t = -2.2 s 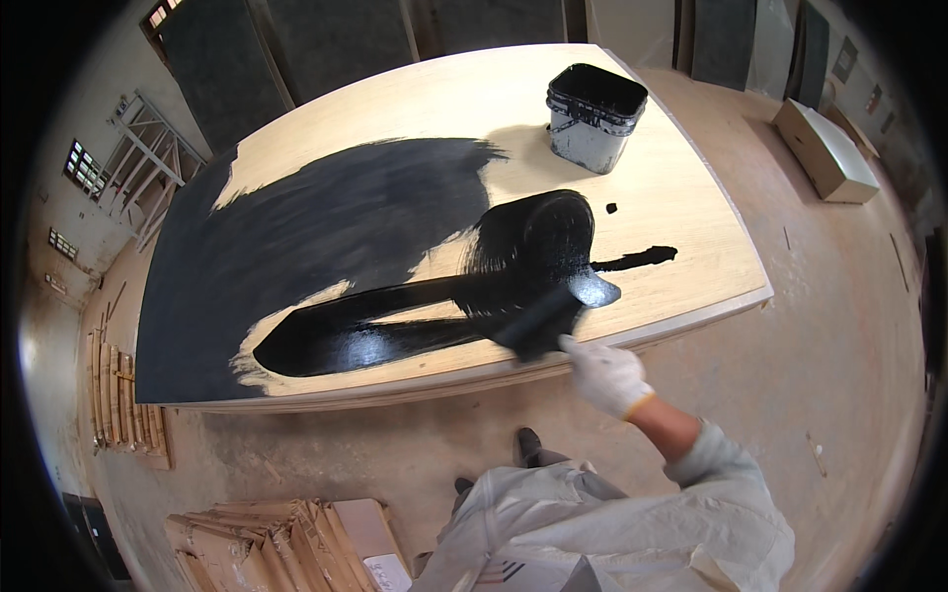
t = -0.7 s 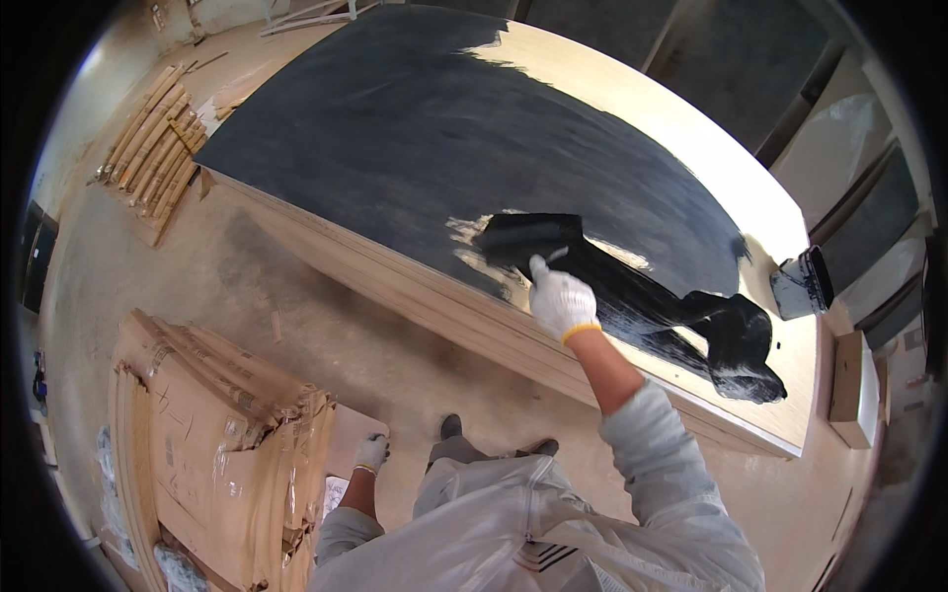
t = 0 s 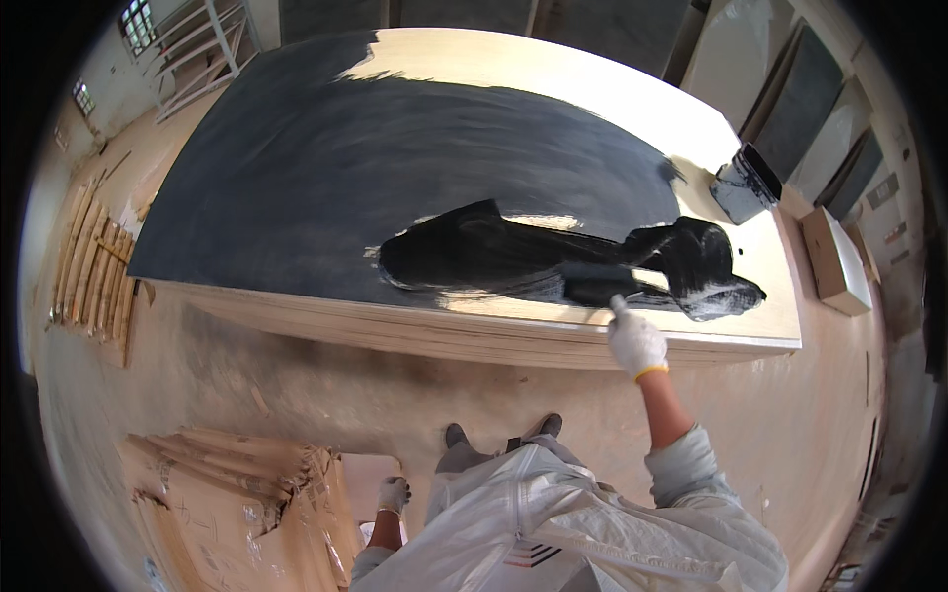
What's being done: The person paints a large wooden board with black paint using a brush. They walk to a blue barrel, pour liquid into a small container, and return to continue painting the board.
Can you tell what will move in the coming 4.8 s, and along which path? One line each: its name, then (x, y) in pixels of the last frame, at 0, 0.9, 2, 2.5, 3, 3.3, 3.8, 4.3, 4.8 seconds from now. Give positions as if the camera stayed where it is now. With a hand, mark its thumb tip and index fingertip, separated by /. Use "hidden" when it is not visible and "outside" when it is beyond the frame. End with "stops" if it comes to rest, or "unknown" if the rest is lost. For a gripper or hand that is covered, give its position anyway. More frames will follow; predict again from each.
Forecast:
wide black paint brush: (601, 287) (613, 290) (717, 241) (690, 220) (714, 240) (762, 288) (729, 271) (770, 319) (765, 325)
left hand: (402, 478)/(404, 477) (403, 453)/(406, 455) (519, 443)/(515, 441) (521, 497)/(520, 497) (508, 467)/(510, 465) (519, 475)/(518, 475) (499, 434)/(500, 433) (493, 474)/(496, 474) (503, 419)/(503, 419)
right hand: (616, 322)/(618, 302) (625, 330)/(623, 318) (729, 261)/(722, 252) (713, 239)/(702, 225) (735, 261)/(726, 245) (770, 310)/(766, 299) (741, 298)/(732, 289) (778, 342)/(776, 327) (777, 353)/(772, 338)

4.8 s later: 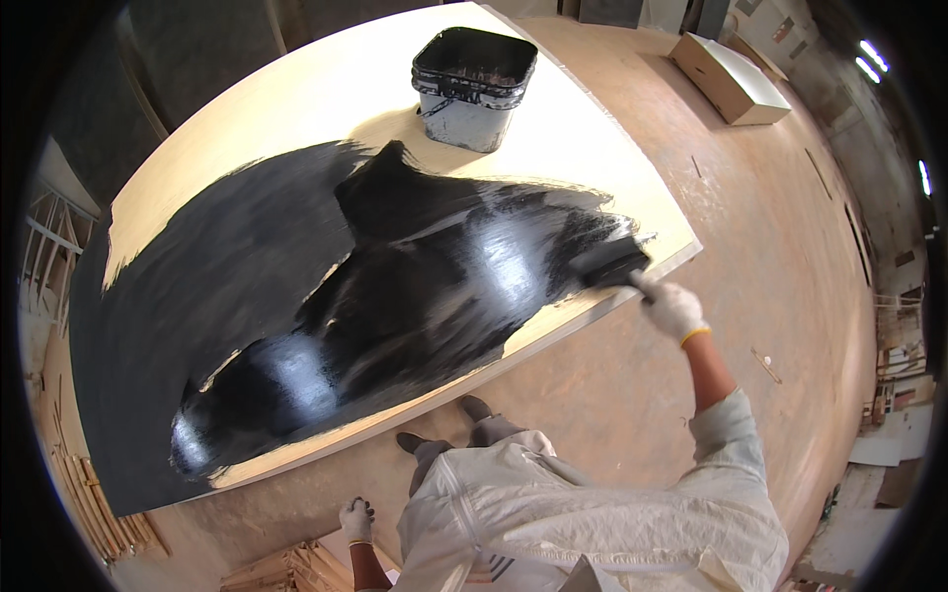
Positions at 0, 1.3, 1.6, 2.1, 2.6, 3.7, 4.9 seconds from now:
wide black paint brush: (615, 265) (449, 323) (383, 318) (225, 381) (192, 388) (209, 450) (218, 455)
left hand: (361, 498)/(363, 496) (390, 543)/(391, 539) (447, 587)/(448, 585) (473, 569)/(473, 567) (510, 566)/(509, 563) (536, 558)/(535, 555) (519, 559)/(519, 557)
right hand: (650, 300)/(637, 277) (504, 328)/(483, 301) (420, 303)/(405, 280) (232, 352)/(227, 341) (184, 366)/(180, 361) (183, 422)/(183, 427) (201, 425)/(199, 428)

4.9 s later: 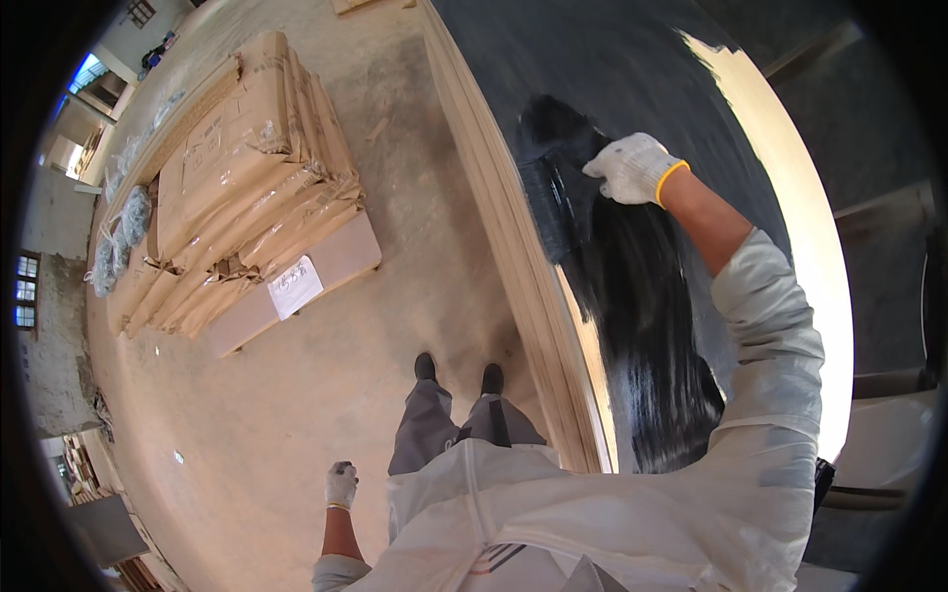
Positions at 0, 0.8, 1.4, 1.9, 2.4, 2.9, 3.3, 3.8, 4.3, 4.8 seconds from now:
wide black paint brush: (563, 195) (624, 310) (638, 382) (647, 418) (646, 510) (661, 562) (654, 513) (659, 553) (664, 567) (665, 581)
left hand: (351, 466)/(353, 463) (370, 489)/(372, 487) (369, 502)/(370, 498) (380, 504)/(381, 502) (410, 523)/(411, 519) (441, 584)/(442, 582) outside outside outside outside
right hand: (612, 193)/(598, 178) (672, 325)/(659, 299) (688, 399)/(681, 370) (690, 432)/(678, 409) (690, 514)/(680, 496) (698, 561)/(688, 549) (692, 513)/(686, 502) (692, 553)/(687, 538) (689, 570)/(687, 557) (689, 585)/(690, 573)

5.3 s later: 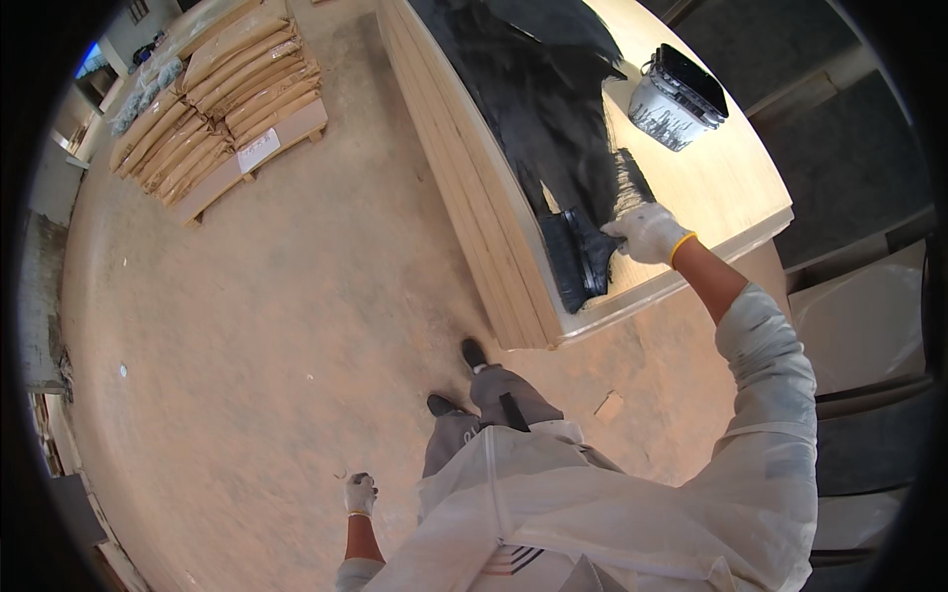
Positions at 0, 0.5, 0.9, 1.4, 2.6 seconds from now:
wide black paint brush: (581, 253) (575, 208) (573, 211) (593, 238) (587, 252)
left hand: (366, 475)/(368, 472) (441, 500)/(440, 497) (543, 504)/(541, 501) (564, 496)/(560, 494) (687, 435)/(684, 432)
right hand: (623, 252)/(611, 234) (612, 188)/(591, 177) (614, 200)/(607, 189) (628, 216)/(611, 204) (598, 206)/(575, 222)

